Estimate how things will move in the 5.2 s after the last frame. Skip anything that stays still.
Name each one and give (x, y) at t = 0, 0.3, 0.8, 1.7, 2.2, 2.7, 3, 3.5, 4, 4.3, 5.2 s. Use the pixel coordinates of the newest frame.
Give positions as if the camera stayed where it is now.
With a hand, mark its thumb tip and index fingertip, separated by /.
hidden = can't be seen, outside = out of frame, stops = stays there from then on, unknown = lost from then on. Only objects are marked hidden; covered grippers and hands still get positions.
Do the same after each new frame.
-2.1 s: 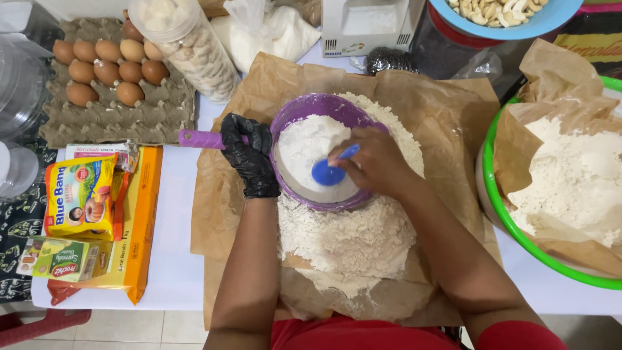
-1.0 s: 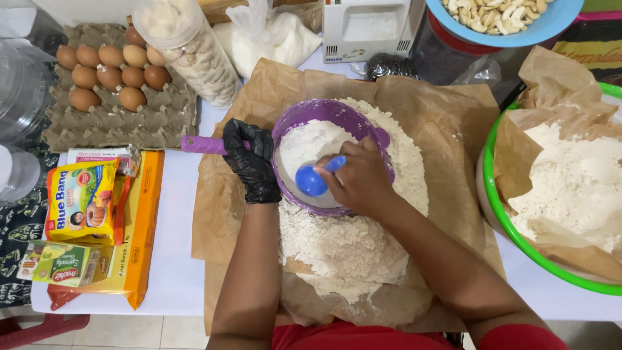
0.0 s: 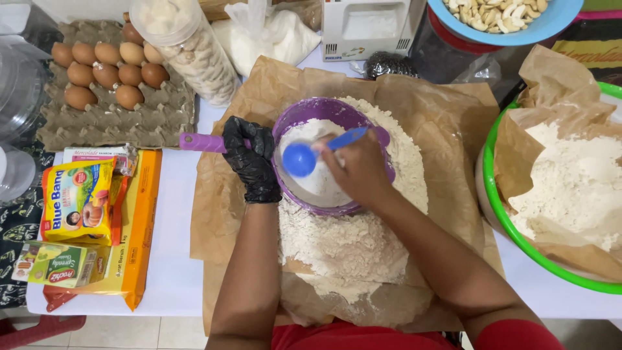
blue measuring scoop: (311, 154) (326, 145) (331, 176) (330, 154) (328, 156) (313, 170) (319, 179) (335, 165) (349, 128) (337, 142) (341, 142)
right hand: (321, 148)/(324, 152) (330, 143)/(331, 145) (333, 163)/(334, 166) (331, 153)/(334, 153) (338, 149)/(334, 150) (319, 161)/(325, 165) (322, 167)/(323, 164) (335, 154)/(337, 152) (352, 131)/(350, 127) (347, 144)/(340, 141) (341, 136)/(343, 135)

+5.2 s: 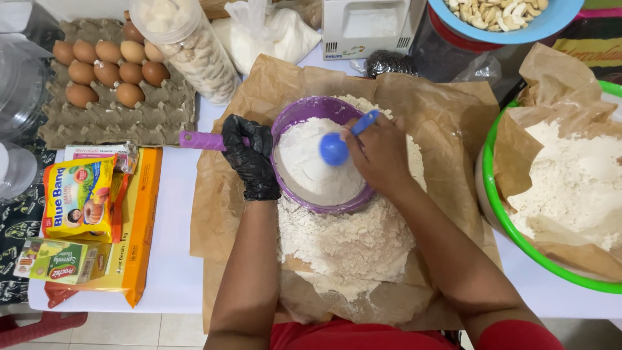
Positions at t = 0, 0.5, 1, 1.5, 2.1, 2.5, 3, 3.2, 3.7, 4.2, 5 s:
blue measuring scoop: (341, 141) (310, 161) (328, 163) (344, 146) (354, 157) (342, 135) (352, 135) (356, 159) (308, 172) (323, 161) (334, 166)
right hand: (341, 135)/(343, 134) (319, 156)/(319, 153) (332, 155)/(331, 150) (345, 141)/(348, 140) (354, 144)/(348, 143) (349, 137)/(344, 133) (356, 142)/(353, 138) (358, 161)/(362, 161) (315, 173)/(307, 172) (331, 156)/(327, 158) (337, 160)/(333, 161)

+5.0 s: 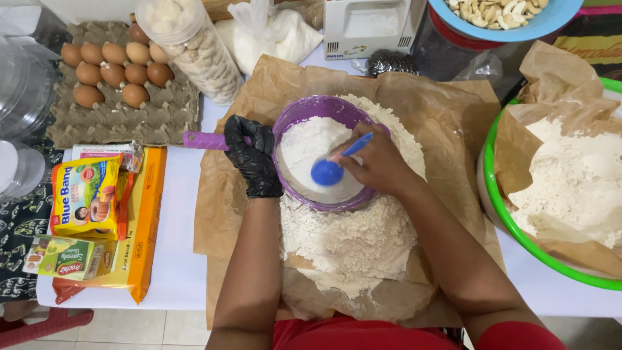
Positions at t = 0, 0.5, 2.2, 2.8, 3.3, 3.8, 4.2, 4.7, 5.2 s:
blue measuring scoop: (334, 165) (332, 153) hidden (566, 148) (611, 140) (533, 76) (326, 145) (327, 138) (315, 150)
left hand: (231, 122)/(257, 132) (230, 120)/(255, 132) (240, 117)/(247, 138) (237, 117)/(246, 139) (229, 120)/(255, 127) (230, 120)/(256, 130) stops

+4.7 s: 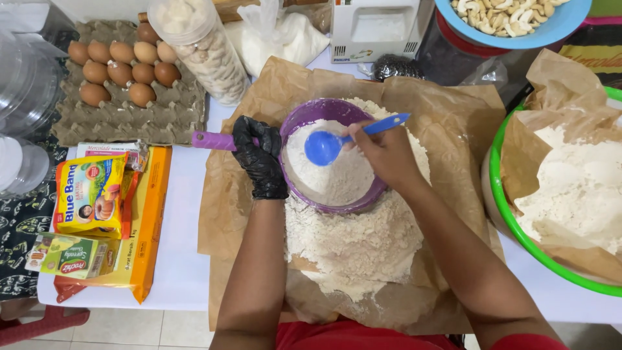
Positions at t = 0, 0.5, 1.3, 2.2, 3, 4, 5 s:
blue measuring scoop: (336, 142) (324, 154) (320, 165) (323, 143) (322, 153) (313, 175) (305, 168)
right hand: (351, 128)/(345, 136) (333, 148)/(334, 160) (327, 160)/(327, 166) (325, 129)/(336, 140) (323, 144)/(324, 146) (320, 170)/(336, 180) (310, 163)/(313, 161)

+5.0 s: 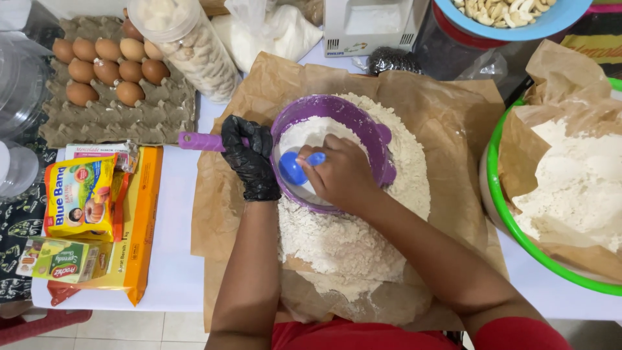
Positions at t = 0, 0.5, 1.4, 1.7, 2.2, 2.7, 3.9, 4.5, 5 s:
blue measuring scoop: (297, 166) (304, 161) (312, 163) (321, 164) (316, 151) (324, 160) (314, 164) (319, 148) (324, 180)
right hand: (302, 162)/(305, 159) (307, 156)/(309, 155) (316, 168)/(318, 170) (322, 158)/(338, 165) (325, 148)/(325, 149) (327, 154)/(329, 157) (317, 156)/(314, 163) (319, 141)/(318, 143) (321, 169)/(319, 177)

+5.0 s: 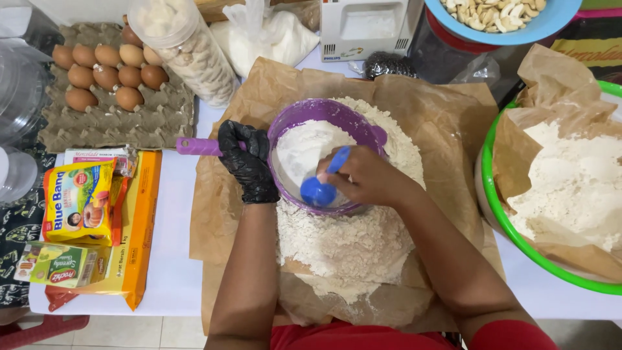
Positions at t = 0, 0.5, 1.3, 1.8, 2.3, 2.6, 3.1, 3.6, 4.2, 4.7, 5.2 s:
blue measuring scoop: (323, 184) (328, 176) (320, 159) (313, 160) (304, 168) (320, 180) (318, 165) (346, 127) (326, 160) (331, 145) (322, 150)
right hand: (320, 173)/(318, 180) (323, 167)/(321, 172) (320, 152)/(321, 155) (316, 155)/(313, 158) (306, 163)/(305, 168) (318, 169)/(316, 173) (318, 159)/(325, 163) (347, 132)/(347, 126) (330, 150)/(323, 158) (332, 133)/(334, 139) (324, 146)/(322, 147)

